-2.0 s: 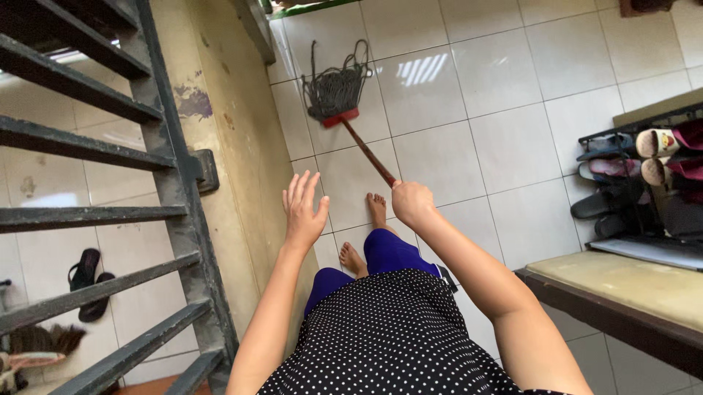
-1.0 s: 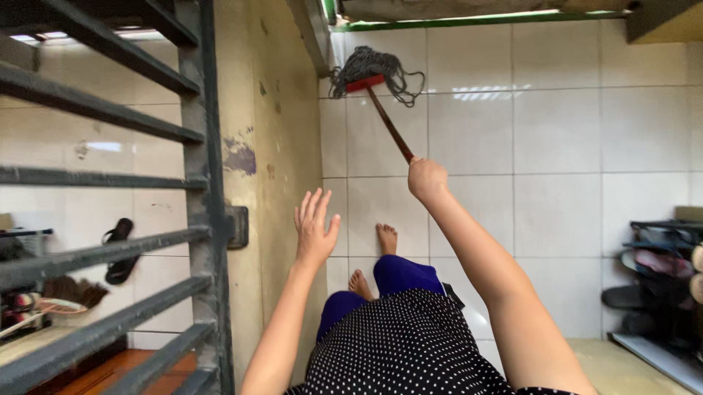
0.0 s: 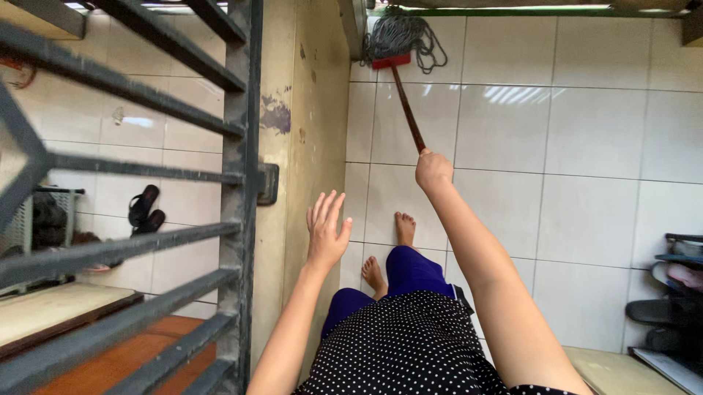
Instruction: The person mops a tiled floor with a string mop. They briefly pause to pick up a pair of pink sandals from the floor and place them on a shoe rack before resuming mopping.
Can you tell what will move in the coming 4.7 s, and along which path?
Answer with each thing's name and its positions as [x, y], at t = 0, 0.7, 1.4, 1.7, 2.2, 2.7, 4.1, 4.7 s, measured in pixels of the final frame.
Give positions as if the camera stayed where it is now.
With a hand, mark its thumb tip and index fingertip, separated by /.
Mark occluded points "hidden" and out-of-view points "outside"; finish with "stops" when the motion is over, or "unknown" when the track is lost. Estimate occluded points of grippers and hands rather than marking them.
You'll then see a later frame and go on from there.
string mop with red clamp and wooden handle: [391, 60] [372, 187] [378, 193] [372, 129] [376, 69] [376, 96] [360, 238] [371, 118]
left hand: [349, 220]/[342, 195] [356, 255]/[351, 231] [353, 247]/[347, 222] [349, 231]/[341, 207] [345, 229]/[335, 204] [346, 256]/[338, 233] [345, 302]/[336, 280] [343, 283]/[331, 261]
right hand: [426, 165]/[430, 157] [443, 278]/[441, 270] [425, 278]/[429, 272] [420, 227]/[426, 220] [413, 169]/[419, 164] [426, 193]/[428, 186] [403, 325]/[409, 309] [406, 210]/[411, 198]

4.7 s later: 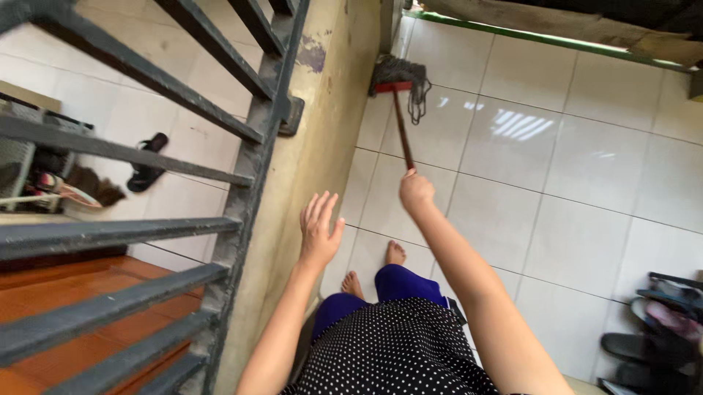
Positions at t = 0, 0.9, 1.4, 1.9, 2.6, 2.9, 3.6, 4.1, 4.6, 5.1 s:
string mop with red clamp and wooden handle: [393, 86] [398, 144] [382, 208] [391, 156] [424, 63] [429, 74] [424, 179] [416, 238] [432, 203] [463, 122]
left hand: [342, 219]/[335, 196] [349, 256]/[348, 232] [358, 257]/[359, 233] [362, 229]/[362, 204] [371, 210]/[366, 186] [376, 218]/[374, 194] [373, 268]/[376, 244] [380, 285]/[384, 262] [392, 262]/[394, 238] [420, 226]/[421, 202]
right hand: [409, 181]/[416, 172] [421, 244]/[424, 235] [409, 300]/[414, 294] [416, 255]/[420, 244] [448, 169]/[450, 159] [455, 184]/[456, 169] [441, 287]/[444, 274] [437, 335]/[440, 329] [436, 290]/[444, 287] [467, 202]/[469, 200]

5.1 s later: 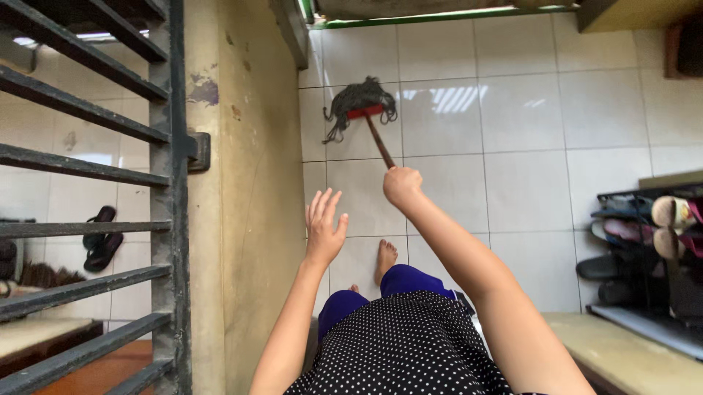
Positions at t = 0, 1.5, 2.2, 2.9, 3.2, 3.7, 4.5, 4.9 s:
string mop with red clamp and wooden handle: [366, 111] [381, 207] [397, 183] [413, 87] [415, 90] [422, 151] [430, 209] [452, 156]
left hand: [345, 216]/[338, 194] [346, 276]/[347, 252] [358, 253]/[358, 230] [369, 219]/[364, 197] [374, 223]/[371, 200] [373, 260]/[375, 237] [378, 271]/[381, 248] [399, 231]/[400, 207]
right hand: [394, 182]/[397, 179] [424, 296]/[427, 285] [403, 261]/[407, 257] [441, 167]/[443, 166] [458, 186]/[452, 171] [454, 251]/[451, 240] [436, 292]/[440, 291] [461, 242]/[462, 240]

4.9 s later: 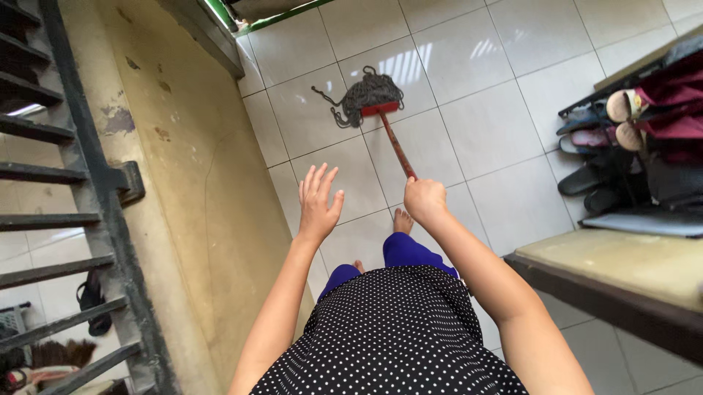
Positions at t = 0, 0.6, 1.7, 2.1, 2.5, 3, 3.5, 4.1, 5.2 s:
string mop with red clamp and wooden handle: [380, 109] [378, 26] [407, 119] [406, 140] [413, 113] [419, 34] [425, 3] [438, 56] [453, 96]
left hand: [341, 194]/[335, 170] [359, 163]/[349, 141] [391, 184]/[390, 160] [376, 195]/[376, 171] [376, 178]/[375, 154] [393, 133]/[388, 111] [405, 125]/[398, 104] [417, 150]/[415, 128] unknown
right hand: [414, 190]/[416, 188] [436, 119]/[429, 107] [469, 209]/[463, 203] [463, 209]/[463, 206] [445, 192]/[448, 189] [466, 119]/[465, 119] [480, 110]/[477, 96] [498, 161]/[495, 154] [469, 184]/[473, 180]

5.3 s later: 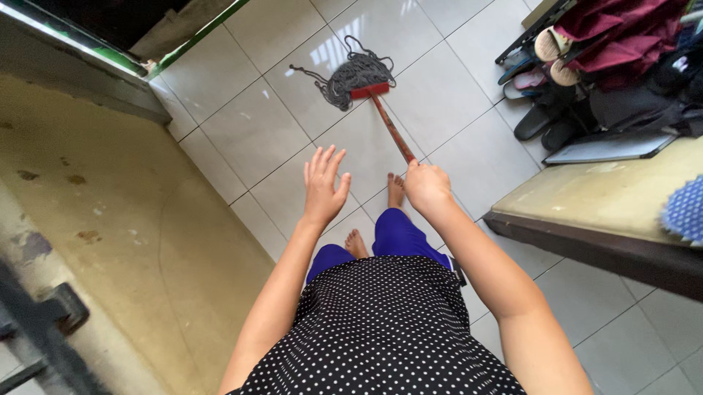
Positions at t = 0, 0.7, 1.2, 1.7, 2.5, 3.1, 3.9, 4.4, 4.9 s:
string mop with red clamp and wooden handle: [370, 90] outside outside [412, 24] [426, 73] outside outside outside [452, 42]
left hand: [348, 176]/[344, 152] [361, 100]/[345, 71] [380, 94]/[366, 64] [396, 117]/[388, 84] [379, 133]/[375, 102] [393, 68]/[386, 37] [414, 44]/[403, 15] [419, 74]/[415, 43] [413, 98]/[411, 65]
right hand: [416, 177]/[418, 169] [435, 64]/[430, 49] [461, 71]/[454, 58] [486, 129]/[480, 122] [464, 146]/[463, 150] [467, 62]/[468, 69] [482, 37]/[480, 22] [489, 84]/[488, 79] [500, 126]/[502, 110]

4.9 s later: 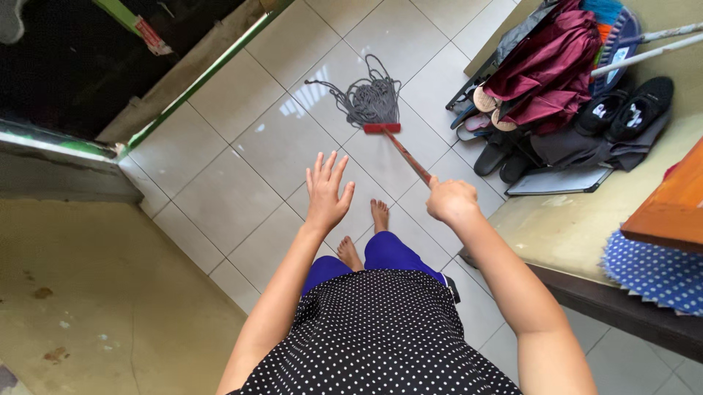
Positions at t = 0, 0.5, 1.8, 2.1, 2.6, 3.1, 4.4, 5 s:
string mop with red clamp and wooden handle: [382, 128] [389, 115] outside [414, 10] [418, 93] [426, 158] [465, 38] [455, 86]
left hand: [352, 185]/[346, 158] [343, 168]/[337, 141] [375, 100]/[367, 75] [372, 120]/[366, 95] [371, 178]/[369, 152] [383, 195]/[385, 168] [415, 174]/[406, 150] [407, 227]/[399, 203]
right hand: [436, 198]/[437, 181] [411, 178]/[411, 179] [445, 83]/[445, 77] [450, 113]/[448, 101] [449, 194]/[448, 180] [437, 241]/[438, 241] [475, 145]/[478, 129] [477, 197]/[476, 179]

